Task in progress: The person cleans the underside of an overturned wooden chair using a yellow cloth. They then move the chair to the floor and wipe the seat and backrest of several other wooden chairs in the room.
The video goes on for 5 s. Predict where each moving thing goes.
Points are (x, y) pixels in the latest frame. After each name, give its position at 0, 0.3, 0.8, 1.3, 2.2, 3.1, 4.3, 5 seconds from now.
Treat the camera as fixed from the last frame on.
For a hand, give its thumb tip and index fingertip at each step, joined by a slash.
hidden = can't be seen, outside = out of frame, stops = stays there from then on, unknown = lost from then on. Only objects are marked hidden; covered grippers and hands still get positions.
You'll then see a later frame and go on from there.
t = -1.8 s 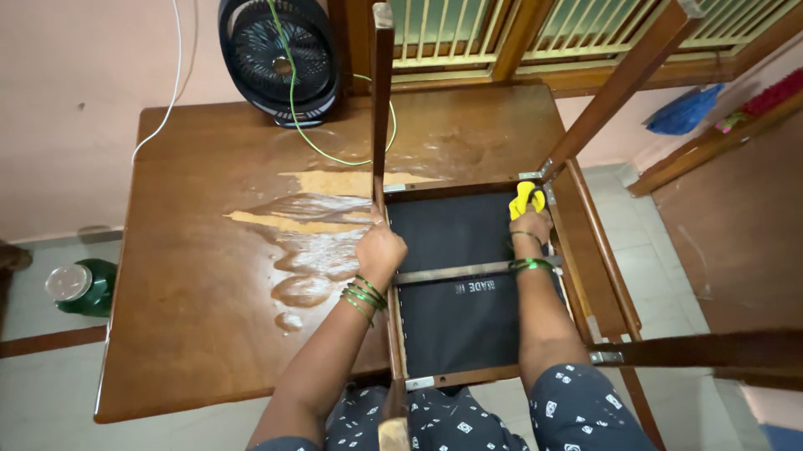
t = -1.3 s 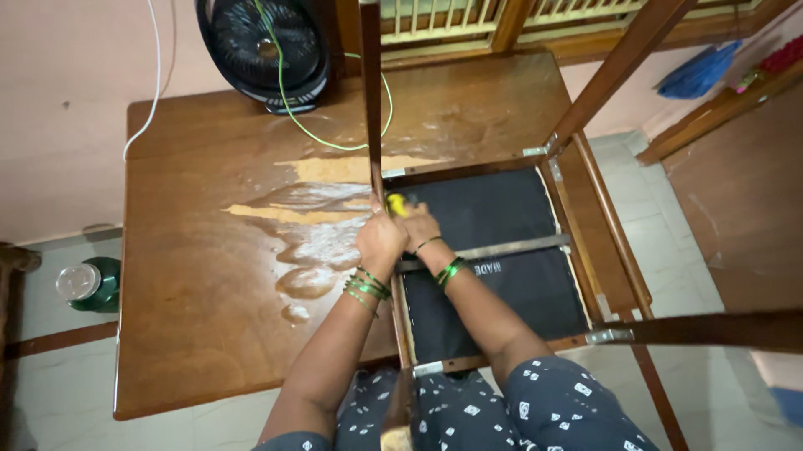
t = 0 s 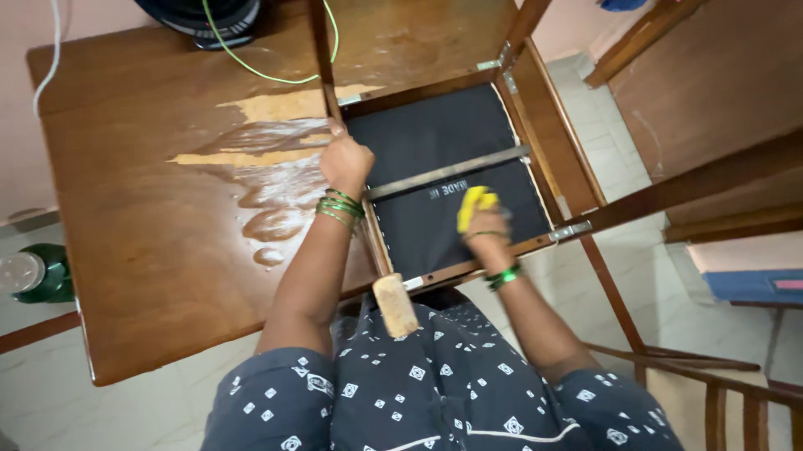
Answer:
yellow and grey cloth: (476, 207) (399, 235) (454, 216) (520, 187) (496, 173) (449, 241) (409, 218) (474, 132)
left hand: (356, 149)/(322, 117) (352, 149)/(319, 119) (361, 150)/(325, 119) (360, 148)/(325, 119) (357, 150)/(323, 120) (353, 148)/(322, 120) (348, 145)/(322, 118) (338, 137)/(315, 114)
right hand: (468, 225)/(476, 207) (410, 250)/(411, 224) (451, 241)/(459, 218) (496, 176)/(502, 183) (484, 192)/(490, 174) (455, 244)/(454, 238) (422, 241)/(419, 227) (462, 142)/(473, 141)

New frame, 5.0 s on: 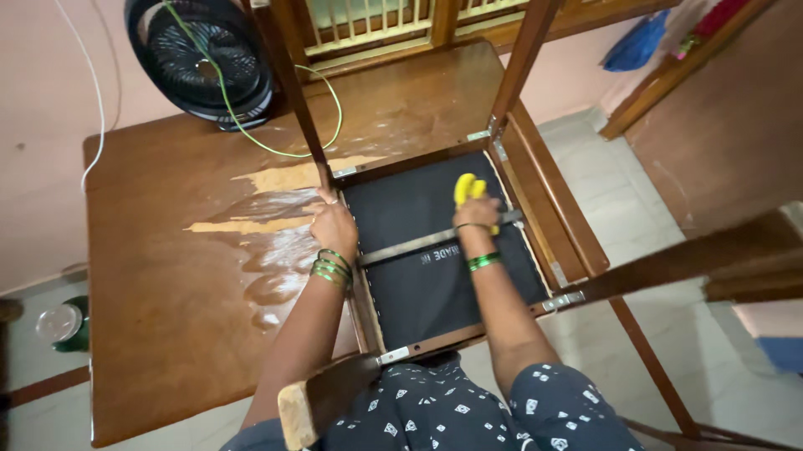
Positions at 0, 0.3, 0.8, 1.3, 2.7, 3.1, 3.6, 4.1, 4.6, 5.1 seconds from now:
yellow and grey cloth: (470, 194) (369, 224) (473, 158) (353, 199) (301, 232) (354, 216) (375, 255) (366, 206) (348, 273) (323, 268)
left hand: (335, 207)/(313, 187) (347, 209)/(318, 184) (362, 213)/(323, 191) (357, 214)/(325, 195) (283, 241)/(279, 244) (365, 219)/(368, 211) (402, 291)/(397, 284) (394, 236)/(388, 223) (328, 258)/(325, 261) (358, 280)/(357, 264)
right hand: (459, 205)/(470, 202) (386, 222)/(377, 211) (464, 165)/(469, 160) (365, 213)/(365, 206) (451, 256)/(462, 234) (463, 287)/(485, 253) (467, 293)/(482, 269) (472, 286)/(483, 266) stops

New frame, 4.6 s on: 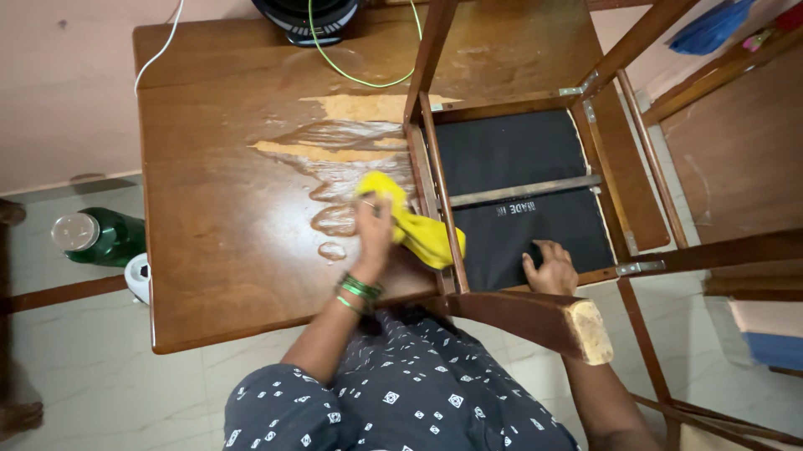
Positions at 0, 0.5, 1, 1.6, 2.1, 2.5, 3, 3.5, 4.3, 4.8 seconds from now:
yellow and grey cloth: (408, 220) (374, 212) (306, 192) (269, 241) (389, 244) (401, 224) (402, 207) (398, 157) (404, 281) (460, 351)
left hand: (390, 201)/(385, 205) (410, 230)/(408, 214) (348, 204)/(335, 181) (317, 238)/(297, 222) (409, 261)/(408, 250) (415, 223)/(412, 214) (430, 199)/(421, 187) (419, 120)/(409, 123) (427, 269)/(424, 269) (474, 332)/(473, 330)
right hand: (525, 255)/(535, 242) (527, 255)/(535, 241) (530, 256)/(536, 246) (530, 254)/(532, 247) (531, 254)/(535, 247) (530, 254)/(534, 246) (529, 252)/(532, 246) (534, 253)/(535, 247) (513, 256)/(523, 248) (477, 352)/(490, 322)

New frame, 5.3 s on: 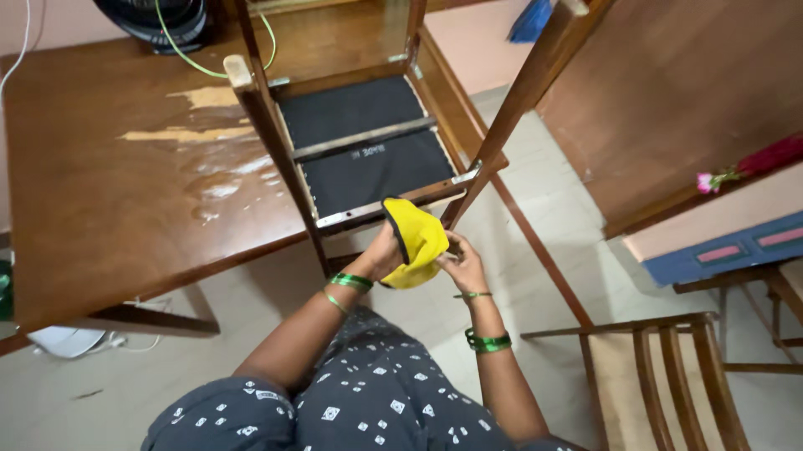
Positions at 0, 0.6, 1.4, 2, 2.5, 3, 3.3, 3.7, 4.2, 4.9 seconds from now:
yellow and grey cloth: (413, 242) (419, 262) (393, 222) (370, 128) (479, 104) (454, 118) (448, 95) (426, 60) (453, 117) (429, 130)
left hand: (396, 207)/(432, 218) (412, 236)/(405, 240) (403, 182)/(395, 181) (255, 75)/(247, 58) (304, 92)/(265, 50) (302, 93)/(268, 51) (308, 94)/(272, 55) (296, 95)/(267, 60) (286, 93)/(251, 50) (290, 95)/(249, 54)
right hand: (438, 257)/(444, 233) (475, 239)/(479, 229) (406, 233)/(401, 225) (375, 140)/(379, 124) (482, 102)/(485, 97) (462, 98)/(463, 110) (443, 79)/(446, 87) (424, 45)/(426, 51) (453, 109)/(461, 107) (410, 136)/(414, 121)

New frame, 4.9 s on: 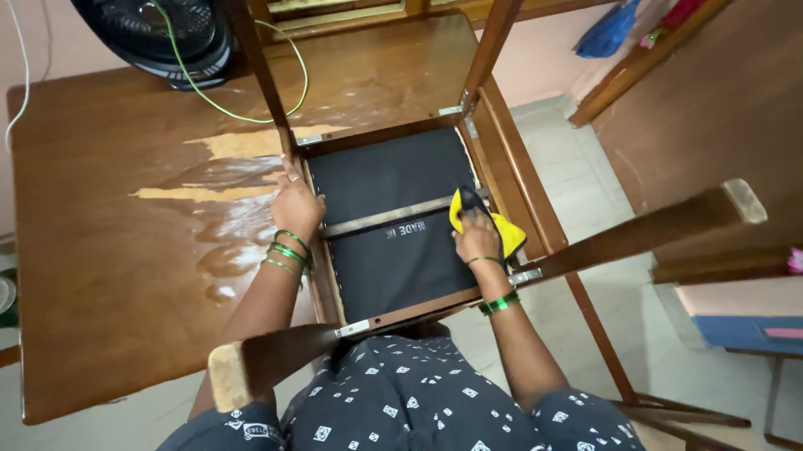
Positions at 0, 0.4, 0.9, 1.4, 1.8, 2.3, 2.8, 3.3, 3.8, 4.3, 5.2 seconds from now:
yellow and grey cloth: (484, 223) (447, 235) (453, 183) (378, 199) (450, 153) (389, 140) (357, 168) (420, 147) (345, 209) (446, 194) (434, 205)
left hand: (323, 198)/(276, 156) (317, 199)/(276, 161) (324, 197)/(278, 156) (322, 190)/(279, 147) (325, 188)/(284, 146) (319, 192)/(285, 146) (318, 183)/(288, 148) (306, 192)/(278, 146) stops
right hand: (461, 229)/(465, 208) (413, 236)/(421, 225) (458, 172)/(468, 149) (394, 198)/(384, 192) (447, 156)/(456, 146) (399, 144)/(399, 137) (334, 176)/(338, 173) (434, 151)/(436, 146) (341, 222)/(335, 212) (450, 193)/(460, 190) (434, 208)/(438, 205)

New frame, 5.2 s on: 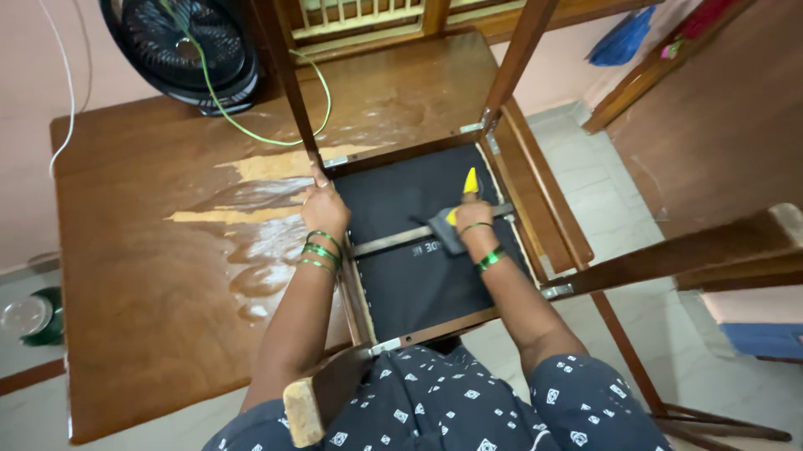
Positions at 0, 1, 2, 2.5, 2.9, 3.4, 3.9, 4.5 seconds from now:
yellow and grey cloth: (457, 215) (460, 231) (482, 232) (358, 270) (518, 229) (465, 222) (435, 260) (374, 282)
left hand: (334, 204)/(305, 165) (337, 206)/(303, 164) (340, 200)/(298, 156) (338, 204)/(298, 160) (347, 209)/(305, 170) (335, 222)/(302, 184) (338, 220)/(304, 181) (339, 216)/(305, 178)
right hand: (457, 218)/(460, 215) (459, 252)/(462, 245) (489, 239)/(507, 228) (376, 303)/(370, 291) (500, 251)/(505, 252) (462, 241)/(473, 219) (450, 265)/(440, 250) (390, 300)/(380, 291)

